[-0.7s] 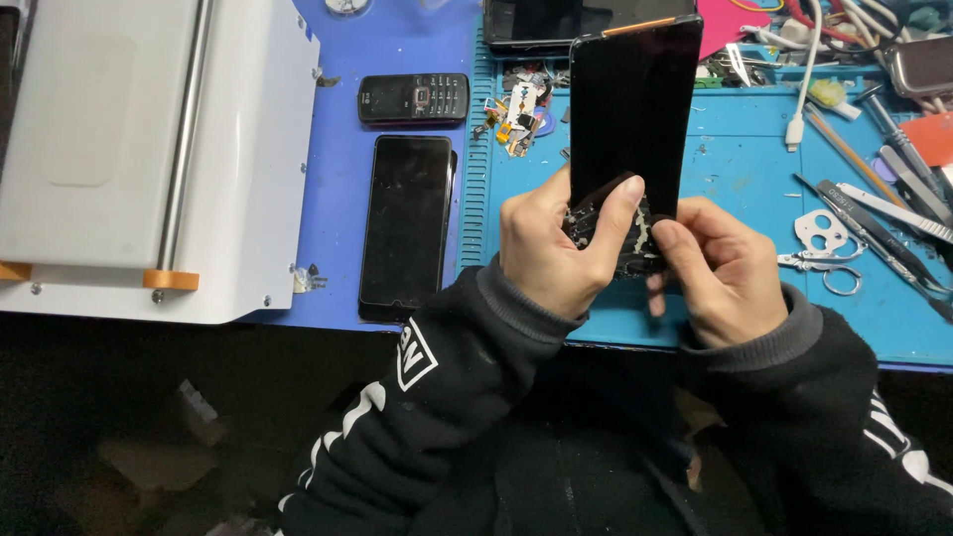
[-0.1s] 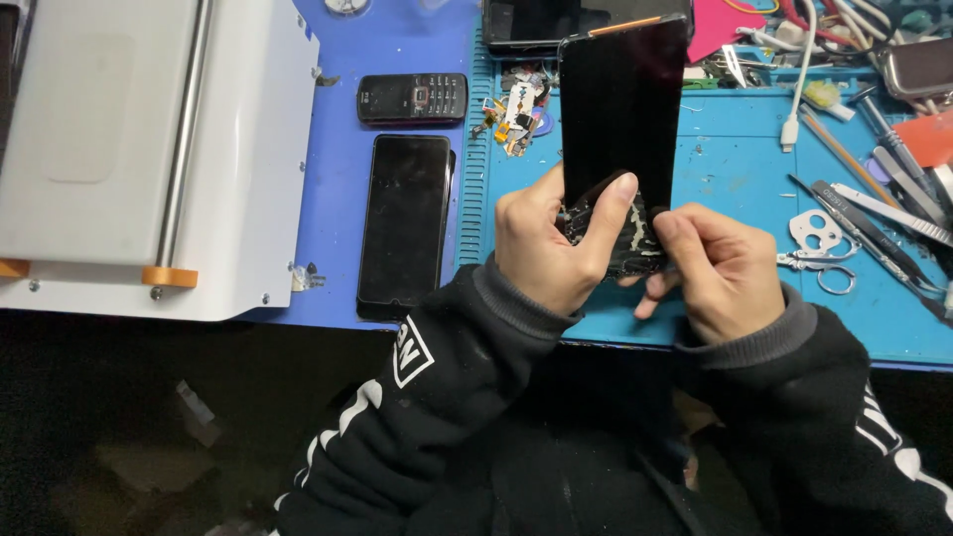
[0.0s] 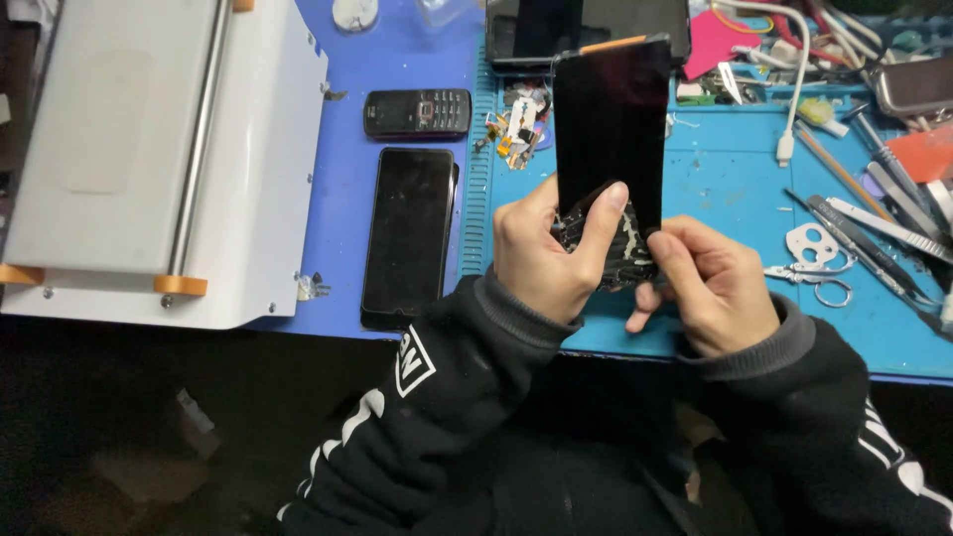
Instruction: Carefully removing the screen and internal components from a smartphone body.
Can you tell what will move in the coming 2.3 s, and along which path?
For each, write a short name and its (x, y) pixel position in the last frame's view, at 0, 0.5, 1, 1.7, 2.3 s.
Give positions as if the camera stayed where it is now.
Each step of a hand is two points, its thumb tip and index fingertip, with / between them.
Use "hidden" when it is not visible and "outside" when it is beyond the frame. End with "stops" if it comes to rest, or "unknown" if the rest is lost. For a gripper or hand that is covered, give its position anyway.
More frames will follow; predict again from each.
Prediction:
black smartphone with partly detached screen: (612, 156) (618, 154) (633, 163) (641, 160) (632, 160)
left hand: (618, 190)/(611, 179) (629, 184)/(624, 179) (644, 198)/(634, 186) (649, 199)/(643, 176) (642, 200)/(633, 185)
right hand: (656, 244)/(630, 252) (663, 234)/(639, 243) (667, 228)/(646, 244) (657, 234)/(634, 200) (663, 234)/(635, 244)

